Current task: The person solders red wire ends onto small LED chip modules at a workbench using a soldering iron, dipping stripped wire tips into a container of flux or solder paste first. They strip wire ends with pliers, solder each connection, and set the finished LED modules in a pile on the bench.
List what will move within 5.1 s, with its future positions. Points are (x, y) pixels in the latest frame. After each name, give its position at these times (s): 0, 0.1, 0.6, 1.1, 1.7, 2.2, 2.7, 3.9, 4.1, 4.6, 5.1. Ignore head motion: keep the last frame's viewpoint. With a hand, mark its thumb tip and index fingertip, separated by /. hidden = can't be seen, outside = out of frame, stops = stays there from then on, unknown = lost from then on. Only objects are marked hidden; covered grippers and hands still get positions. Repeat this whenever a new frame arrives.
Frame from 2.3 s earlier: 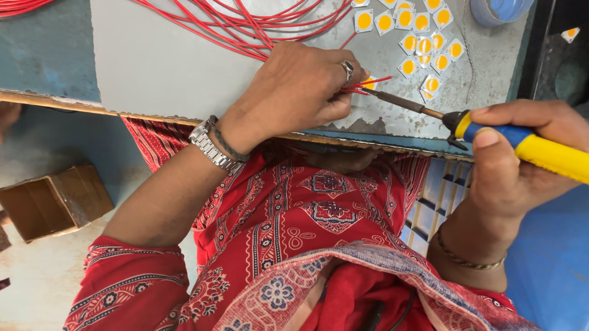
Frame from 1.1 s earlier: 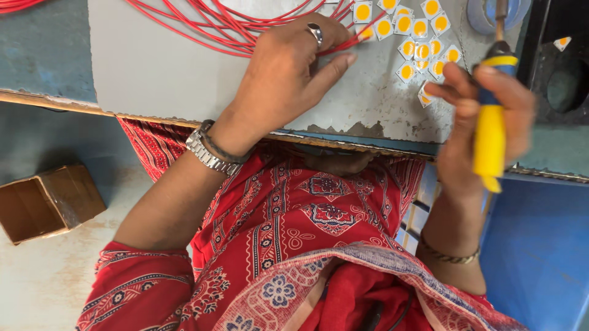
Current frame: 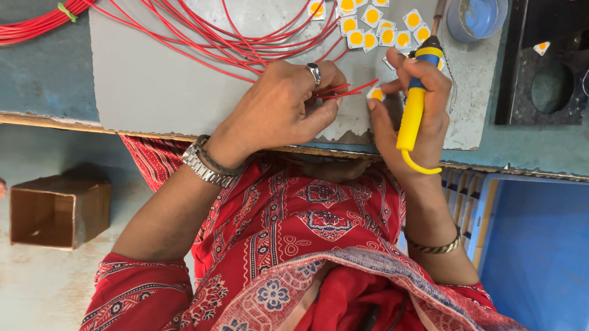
yellow and blue soldering iron: (423, 69) (419, 74) (413, 86) (473, 130) (421, 203) (459, 206) (471, 152) (451, 133) (446, 143) (445, 143) (454, 152)
loose bunch of red wires: (230, 48) (230, 50) (238, 56) (231, 56) (217, 60) (226, 61) (228, 57) stops
yellow and white LED chip: (376, 95) (374, 96) (360, 107) (351, 110) (339, 114) (344, 114) (347, 111) (342, 105) stops
left hand: (336, 103)/(337, 88) (335, 107)/(334, 93) (334, 124)/(342, 107) (331, 122)/(342, 104) (319, 128)/(324, 112) (322, 128)/(334, 110) (326, 123)/(339, 105) (322, 117)/(334, 100) (321, 119)/(335, 100) (323, 119)/(332, 103) (322, 117)/(330, 105)
right hand: (372, 102)/(408, 71) (379, 103)/(408, 76) (368, 116)/(400, 92) (454, 154)/(489, 124) (397, 215)/(419, 200) (450, 223)/(483, 200) (475, 148)/(481, 143) (443, 122)/(450, 125) (436, 136)/(445, 135) (433, 135)/(445, 137) (445, 140)/(459, 140)

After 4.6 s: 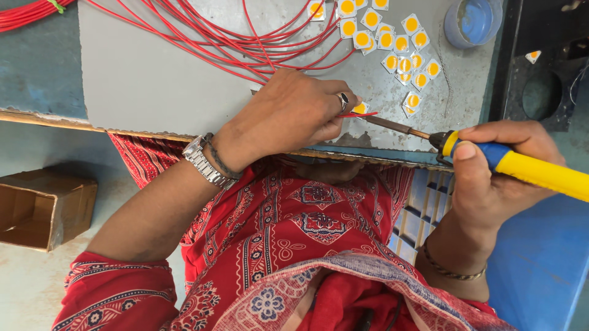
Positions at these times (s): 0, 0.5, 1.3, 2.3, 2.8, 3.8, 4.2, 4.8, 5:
yellow and blue soldering iron: (477, 150) (488, 160) (466, 91) (423, 101) (461, 119) (497, 154) (495, 144) (489, 156) (501, 154)
loose bunch of red wires: (234, 48) (233, 49) (220, 42) (234, 41) (242, 45) (249, 44) stops
yellow and white LED chip: (360, 108) (358, 108) (362, 47) (376, 50) stops
yellow and white LED chip: (413, 100) (413, 100) (413, 99) (370, 110) (373, 113) stops
left hand: (338, 122)/(349, 105) (337, 120)/(346, 106) (341, 73)/(341, 59) (345, 117)/(348, 106) (349, 123)/(360, 107) (350, 126)/(367, 105) stops
right hand: (465, 141)/(475, 143) (480, 147)/(490, 146) (404, 109)/(451, 89) (369, 119)/(411, 97) (429, 127)/(460, 105) (499, 148)/(501, 145) (496, 132)/(494, 133) (481, 147)/(483, 141) (498, 145)/(501, 142)

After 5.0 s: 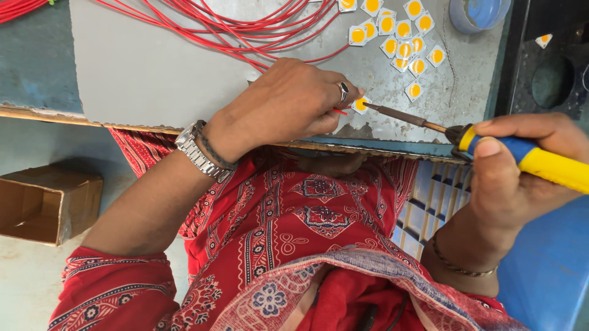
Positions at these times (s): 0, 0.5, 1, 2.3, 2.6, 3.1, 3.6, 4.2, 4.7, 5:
yellow and blue soldering iron: (493, 146) (481, 148) (517, 156) (413, 88) (415, 91) (425, 104) (533, 164) (483, 162) (489, 166) (488, 164)
loose bunch of red wires: (230, 31) (232, 33) (233, 31) (207, 30) (210, 31) (212, 33) (227, 32) stops
yellow and white LED chip: (361, 105) (365, 104) (364, 105) (354, 15) stops
yellow and white LED chip: (414, 91) (414, 91) (414, 91) (365, 108) stops
left hand: (334, 117)/(355, 94) (335, 119)/(358, 95) (337, 117)/(356, 95) (333, 114)/(331, 106) (338, 125)/(339, 112) (340, 119)/(344, 109) (343, 116)/(352, 105) (342, 116)/(349, 104) (341, 116)/(348, 105) (342, 116)/(341, 105)
right hand: (489, 136)/(494, 133) (469, 141)/(474, 136) (558, 152)/(556, 126) (366, 116)/(398, 94) (363, 116)/(401, 97) (389, 117)/(416, 97) (551, 182)/(555, 144) (488, 161)/(492, 152) (488, 159)/(492, 150) (489, 155)/(491, 149)

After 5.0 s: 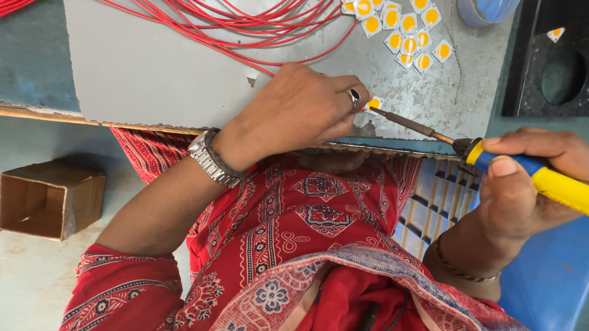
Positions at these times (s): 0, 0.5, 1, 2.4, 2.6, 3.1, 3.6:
yellow and blue soldering iron: (501, 163) (492, 163) (487, 168) (504, 164) (514, 163) (493, 158) (512, 163)
left hand: (350, 113)/(349, 102) (347, 116)/(347, 105) (348, 116)/(342, 109) (349, 123)/(334, 118) (349, 124)/(333, 118) (349, 123)/(334, 117) (349, 122)/(337, 115)
right hand: (503, 154)/(504, 147) (491, 156)/(495, 149) (477, 160)/(483, 149) (493, 157)/(497, 148) (514, 158)/(516, 145) (490, 154)/(490, 144) (514, 159)/(508, 148)

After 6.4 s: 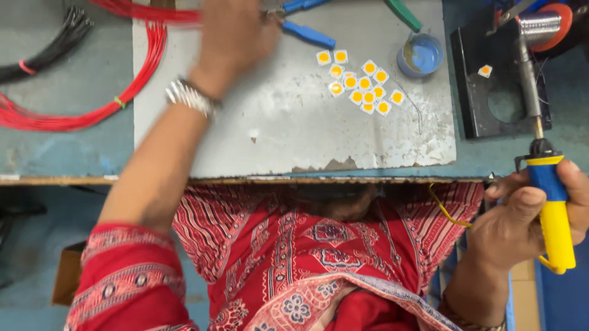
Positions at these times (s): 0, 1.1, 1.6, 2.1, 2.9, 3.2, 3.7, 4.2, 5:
yellow and blue soldering iron: (547, 179) (574, 177) hidden hidden hidden hidden hidden hidden hidden
red wire bundle with green tie: (106, 110) (106, 110) (106, 110) (105, 117) (252, 224) (270, 224) (277, 218) (279, 211) (286, 214)
pile of yellow LED chips: (363, 85) (338, 121) (329, 123) stops
left hand: (305, 35)/(294, 5) (346, 178)/(362, 130) (259, 95)/(255, 68) (169, 83)/(150, 80) (293, 225)/(294, 219) (298, 216)/(304, 201) (288, 212)/(287, 208) (289, 208)/(285, 201) (299, 207)/(294, 206)
right hand: (528, 199)/(558, 171) (569, 198)/outside outside unknown

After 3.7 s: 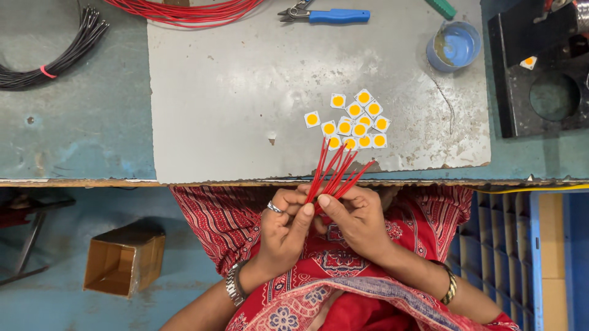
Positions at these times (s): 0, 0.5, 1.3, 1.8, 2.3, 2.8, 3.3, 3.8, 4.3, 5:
red wire bundle with green tie: (299, 216) (301, 208) (308, 212) (307, 209) (295, 229) (229, 177) (141, 109) stops
small bunch of red wires: hidden (336, 191) (340, 189) (368, 191) (438, 227) (505, 255) (462, 214) (401, 200) (401, 200) (392, 198)
left hand: (309, 209)/(308, 205) (310, 205)/(306, 198) (320, 204)/(315, 204) (322, 206)/(316, 201) (307, 245)/(314, 238) (121, 158)/(121, 135) (436, 223)/(445, 210) (392, 213)/(395, 216) (398, 212)/(410, 203) (392, 206)/(403, 200)
right hand: (325, 199)/(312, 191) (330, 200)/(318, 192) (333, 197)/(321, 190) (366, 188)/(353, 189) outside/(570, 188) (549, 227)/(527, 225) (470, 214)/(453, 205) (406, 194)/(397, 175) (403, 202)/(423, 161) (402, 199)/(438, 149)

